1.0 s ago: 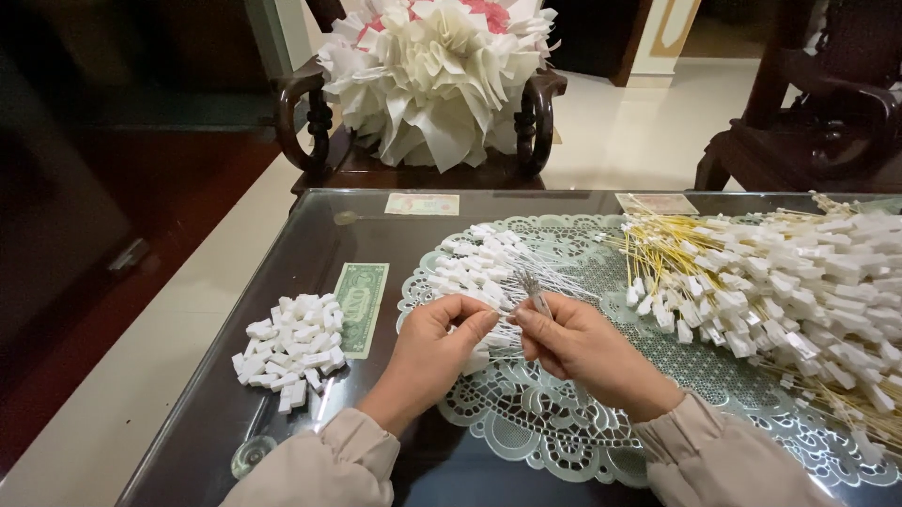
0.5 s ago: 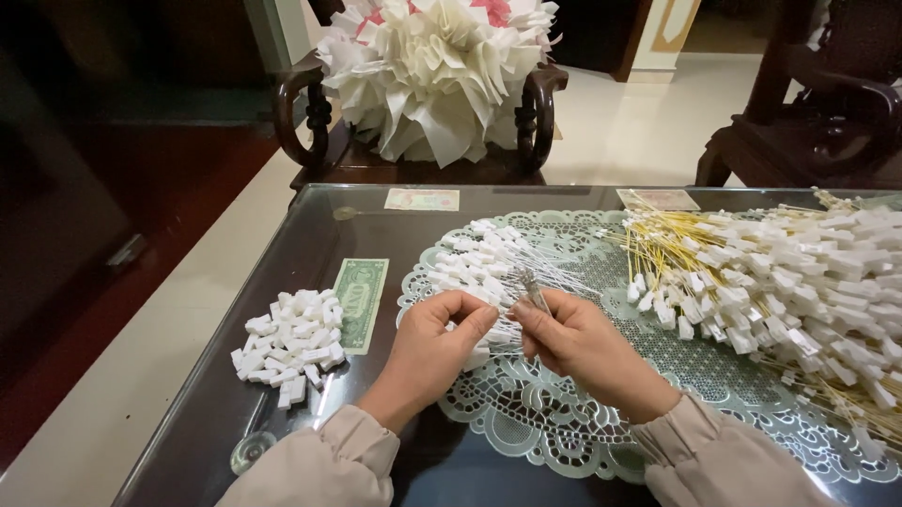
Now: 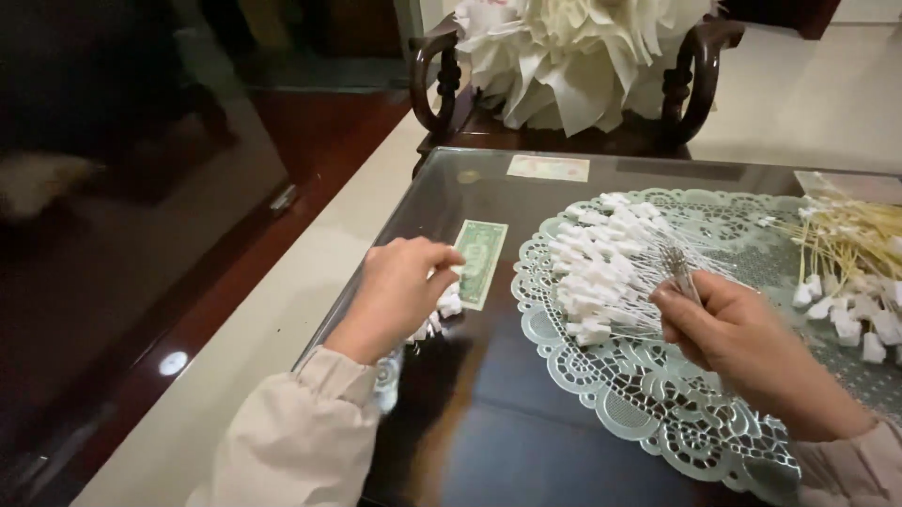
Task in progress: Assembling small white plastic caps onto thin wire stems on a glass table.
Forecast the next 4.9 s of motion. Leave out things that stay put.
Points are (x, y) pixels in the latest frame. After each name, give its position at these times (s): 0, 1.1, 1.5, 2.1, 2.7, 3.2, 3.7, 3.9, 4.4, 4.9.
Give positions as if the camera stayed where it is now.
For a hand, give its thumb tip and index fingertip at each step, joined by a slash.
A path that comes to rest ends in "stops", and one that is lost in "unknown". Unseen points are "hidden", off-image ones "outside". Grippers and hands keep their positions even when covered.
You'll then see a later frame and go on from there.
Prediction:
bundle of thin silver wire stems: (684, 279) (699, 273) (697, 287) (689, 291) (669, 294) (736, 256) (656, 294) (668, 290) (660, 302) (689, 291)
small white plastic cap: hidden (615, 279) (614, 286) (616, 292) (628, 297) hidden hidden hidden hidden hidden
left hand: (451, 272)/(461, 265) (623, 292)/(627, 267) (605, 296)/(619, 283) (602, 290)/(618, 287) (613, 296)/(622, 291) (601, 282)/(606, 278) (625, 290)/(627, 296) (612, 307)/(615, 322) (468, 313)/(467, 293) (571, 272)/(575, 275)
right hand: (661, 301)/(670, 336) (659, 290)/(689, 322) (657, 302)/(660, 324) (664, 314)/(668, 324) (647, 317)/(644, 323) (709, 265)/(681, 277) (638, 311)/(646, 344) (646, 307)/(681, 340) (636, 315)/(679, 345) (653, 301)/(665, 324)

